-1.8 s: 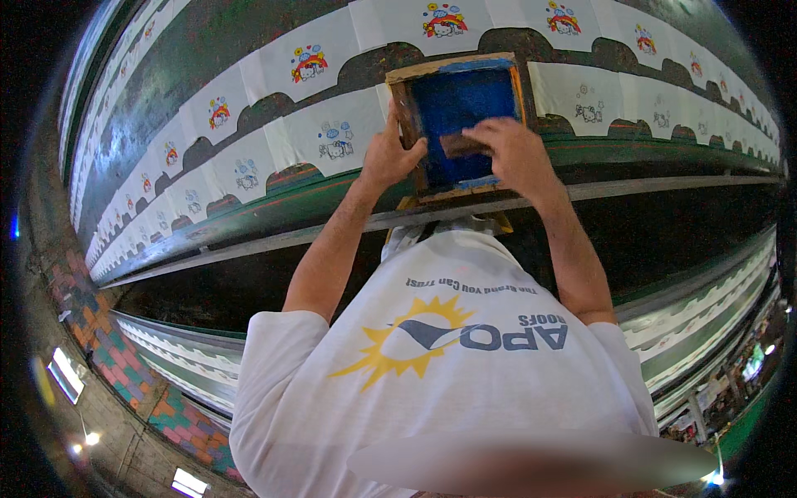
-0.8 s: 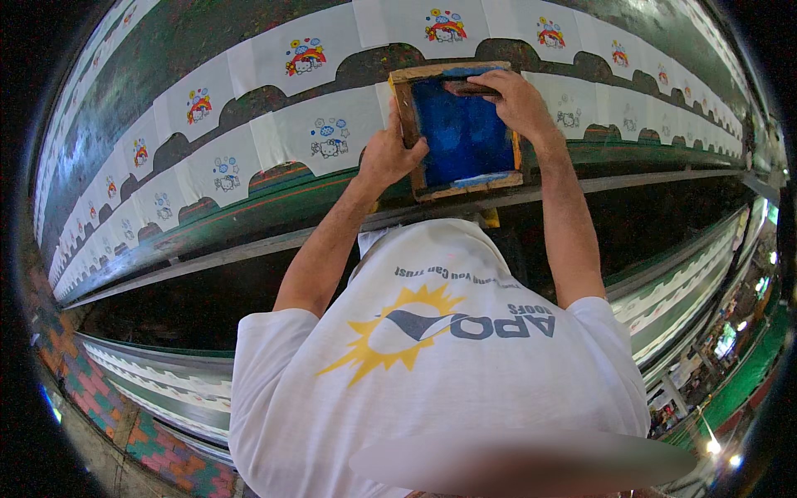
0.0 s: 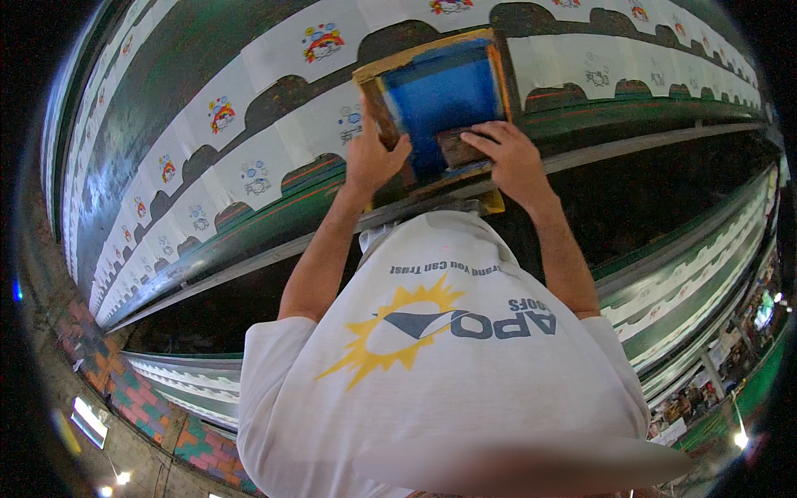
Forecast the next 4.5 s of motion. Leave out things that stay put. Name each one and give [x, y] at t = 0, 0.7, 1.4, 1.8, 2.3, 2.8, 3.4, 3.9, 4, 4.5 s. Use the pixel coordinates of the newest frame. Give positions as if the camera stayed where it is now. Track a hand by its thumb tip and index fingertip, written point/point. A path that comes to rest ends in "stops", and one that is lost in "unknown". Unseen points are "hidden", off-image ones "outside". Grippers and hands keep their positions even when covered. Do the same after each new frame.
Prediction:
wooden printing screen with blue mesh: [438, 110] [475, 95] [480, 96] [490, 97] [486, 96] [574, 80] [568, 79] [571, 81] [573, 81] [580, 82]
wooden squeegee: [466, 146] [496, 121] [487, 88] [494, 78] [506, 125] [592, 116] [587, 107] [572, 50] [580, 68] [590, 54]
left hand: [404, 140]/[354, 96] [444, 115]/[412, 80] [446, 118]/[409, 74] [454, 116]/[411, 73] [450, 118]/[406, 75] [546, 100]/[510, 50] [545, 92]/[516, 52] [547, 95]/[512, 57] [550, 94]/[513, 56] [556, 94]/[515, 54]
right hand: [493, 156]/[467, 134] [517, 137]/[503, 115] [509, 93]/[488, 82] [514, 82]/[495, 70] [532, 130]/[508, 112] [608, 128]/[594, 107] [599, 119]/[590, 100] [586, 58]/[571, 43] [594, 76]/[579, 61] [605, 63]/[590, 49]

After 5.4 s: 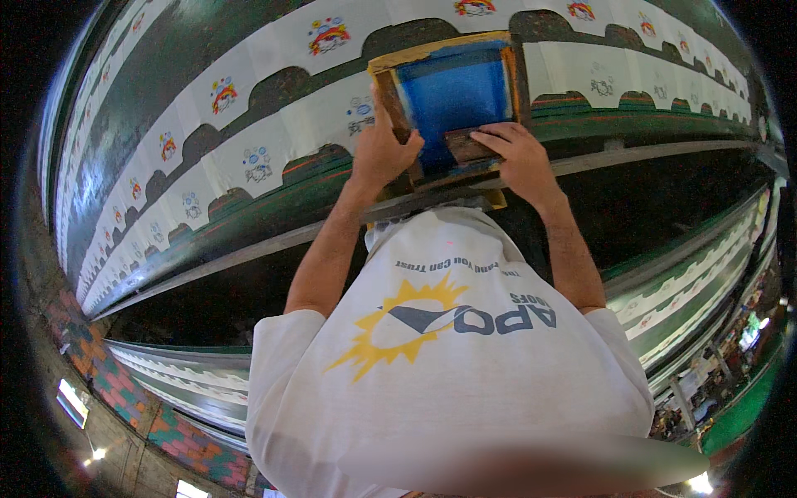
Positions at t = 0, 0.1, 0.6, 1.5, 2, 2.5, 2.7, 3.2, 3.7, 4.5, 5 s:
wooden printing screen with blue mesh: [451, 105] [475, 101] [479, 99] [491, 101] [493, 102] [508, 94] [554, 92] [568, 86] [573, 86] [583, 91] [590, 87]
wooden squeegee: [473, 144] [497, 138] [500, 122] [502, 128] [498, 70] [525, 131] [573, 125] [594, 120] [597, 122] [588, 64] [603, 119]
left hand: [415, 133]/[364, 85] [437, 127]/[391, 79] [443, 117]/[410, 72] [455, 120]/[414, 74] [458, 121]/[414, 76] [475, 119]/[431, 68] [526, 111]/[487, 58] [547, 101]/[517, 60] [550, 102]/[524, 59] [558, 103]/[522, 55] [567, 103]/[538, 53]
right hand: [502, 154]/[476, 133] [523, 150]/[500, 128] [520, 140]/[505, 116] [529, 130]/[502, 117] [523, 75]/[498, 62] [553, 140]/[530, 119] [595, 135]/[577, 115] [607, 133]/[598, 111] [610, 132]/[599, 112] [602, 70]/[588, 56] [622, 131]/[608, 110]

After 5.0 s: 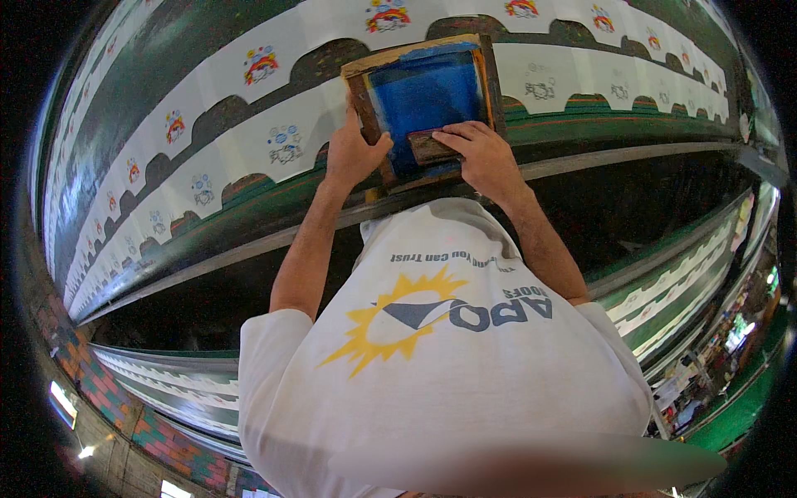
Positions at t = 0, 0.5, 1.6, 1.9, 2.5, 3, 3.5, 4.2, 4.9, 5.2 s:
wooden printing screen with blue mesh: [423, 108] [521, 92] [523, 93] [525, 94] [545, 90] [597, 89] [593, 89] [599, 97] [600, 87] [639, 92]
wooden squeegee: [436, 146] [534, 128] [527, 69] [527, 63] [555, 126] [610, 120] [613, 120] [605, 71] [616, 116] [650, 119]
left hand: [389, 135]/[348, 88] [489, 109]/[456, 59] [494, 105]/[458, 62] [496, 108]/[454, 65] [519, 107]/[481, 54] [577, 98]/[557, 58] [576, 98]/[555, 64] [579, 105]/[555, 68] [580, 101]/[559, 58] [625, 105]/[607, 61]
right hand: [469, 155]/[442, 133] [553, 139]/[537, 118] [544, 74]/[528, 60] [544, 71]/[527, 56] [575, 137]/[559, 116] [621, 133]/[613, 114] [622, 131]/[616, 113] [616, 79]/[606, 63] [627, 126]/[618, 110] [657, 130]/[653, 114]

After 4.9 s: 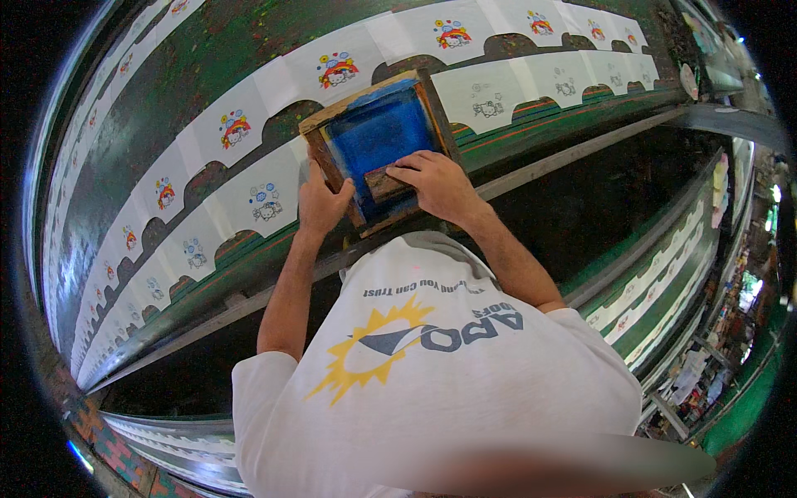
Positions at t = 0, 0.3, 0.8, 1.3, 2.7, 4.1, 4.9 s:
wooden printing screen with blue mesh: [380, 147] [449, 120] [474, 113] [468, 111] [479, 114] [543, 94] [551, 93]
wooden squeegee: [392, 181] [467, 151] [490, 140] [487, 137] [496, 136] [568, 120] [547, 68]
left hand: [349, 181]/[311, 146] [422, 152]/[374, 111] [446, 134]/[410, 95] [442, 133]/[410, 98] [455, 132]/[410, 100] [525, 106]/[499, 72] [535, 105]/[496, 73]
right hand: [419, 182]/[393, 171] [490, 160]/[469, 142] [505, 148]/[491, 131] [504, 144]/[488, 130] [519, 142]/[496, 127] [578, 131]/[571, 114] [559, 74]/[545, 59]

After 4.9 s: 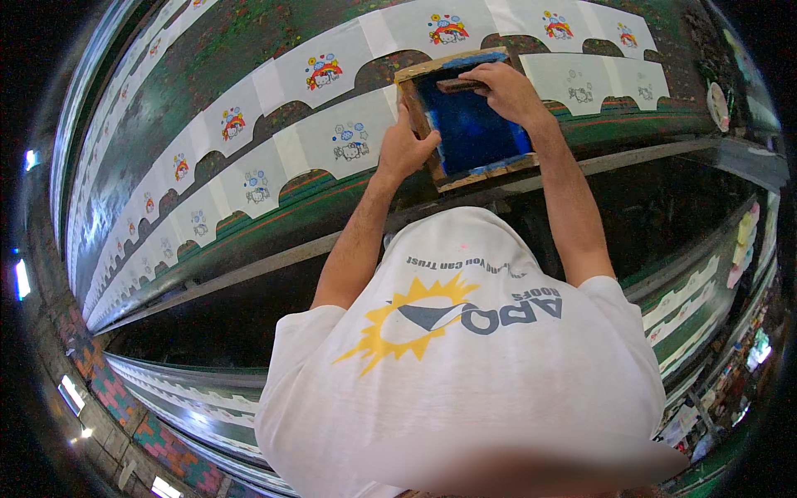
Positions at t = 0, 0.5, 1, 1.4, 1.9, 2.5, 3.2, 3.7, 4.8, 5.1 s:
wooden printing screen with blue mesh: [468, 116] [465, 118] [550, 99] [562, 99] [558, 99] [568, 101] [592, 96] [626, 96] stops
wooden squeegee: [464, 85] [480, 144] [564, 131] [576, 127] [574, 107] [567, 80] [603, 124] [638, 120] [628, 73] [628, 79]
left hand: [437, 133]/[397, 98] [436, 139]/[395, 111] [528, 120]/[490, 74] [537, 111]/[517, 73] [534, 114]/[506, 73] [545, 113]/[506, 73] [570, 112]/[536, 68] [612, 105]/[586, 68] stops
right hand: [483, 90]/[462, 73] [504, 156]/[482, 135] [584, 144]/[569, 121] [593, 141]/[580, 119] [587, 120]/[578, 100] [586, 88]/[568, 71] [619, 139]/[607, 116] [650, 130]/[640, 113] [638, 77]/[629, 66] [637, 85]/[627, 73]

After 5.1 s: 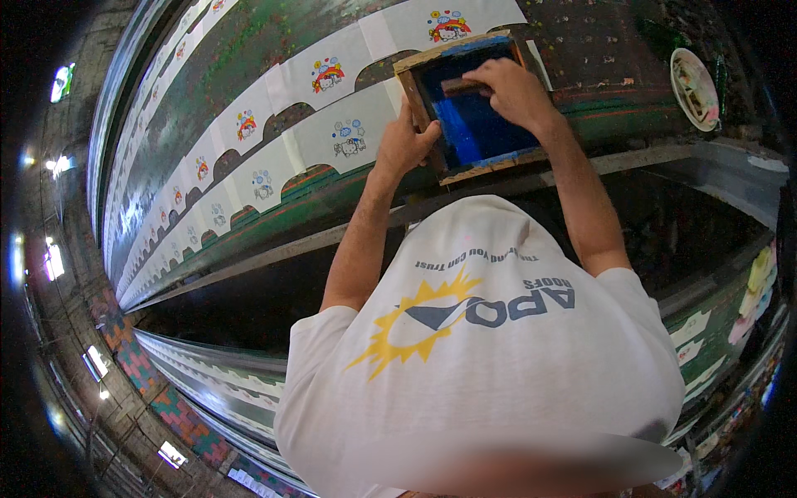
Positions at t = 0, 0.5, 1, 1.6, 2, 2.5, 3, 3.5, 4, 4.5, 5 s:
wooden printing screen with blue mesh: [476, 105] [475, 106] [490, 97] [570, 191] [646, 215] [674, 301] [635, 374] [668, 364] [728, 299] [689, 319] [684, 314]
wooden squeegee: [470, 85] [488, 133] [515, 123] [576, 231] [630, 246] [655, 310] [617, 365] [667, 349] [730, 295] [689, 314] [686, 306]
left hand: [437, 124]/[406, 89] [438, 123]/[396, 95] [450, 111]/[409, 74] [535, 177]/[528, 116] [613, 190]/[627, 132] [674, 267]/[702, 244] [655, 351]/[671, 358] [683, 345]/[685, 357] [740, 281]/[745, 290] [699, 307]/[699, 317] [695, 300]/[694, 310]
right hand: [488, 88]/[469, 76] [514, 140]/[493, 116] [533, 141]/[537, 116] [577, 248]/[594, 236] [627, 263]/[641, 257] [645, 323]/[653, 326] [605, 366]/[608, 378] [662, 349]/[660, 363] [724, 295]/[723, 306] [687, 312]/[683, 323] [682, 304]/[681, 316]

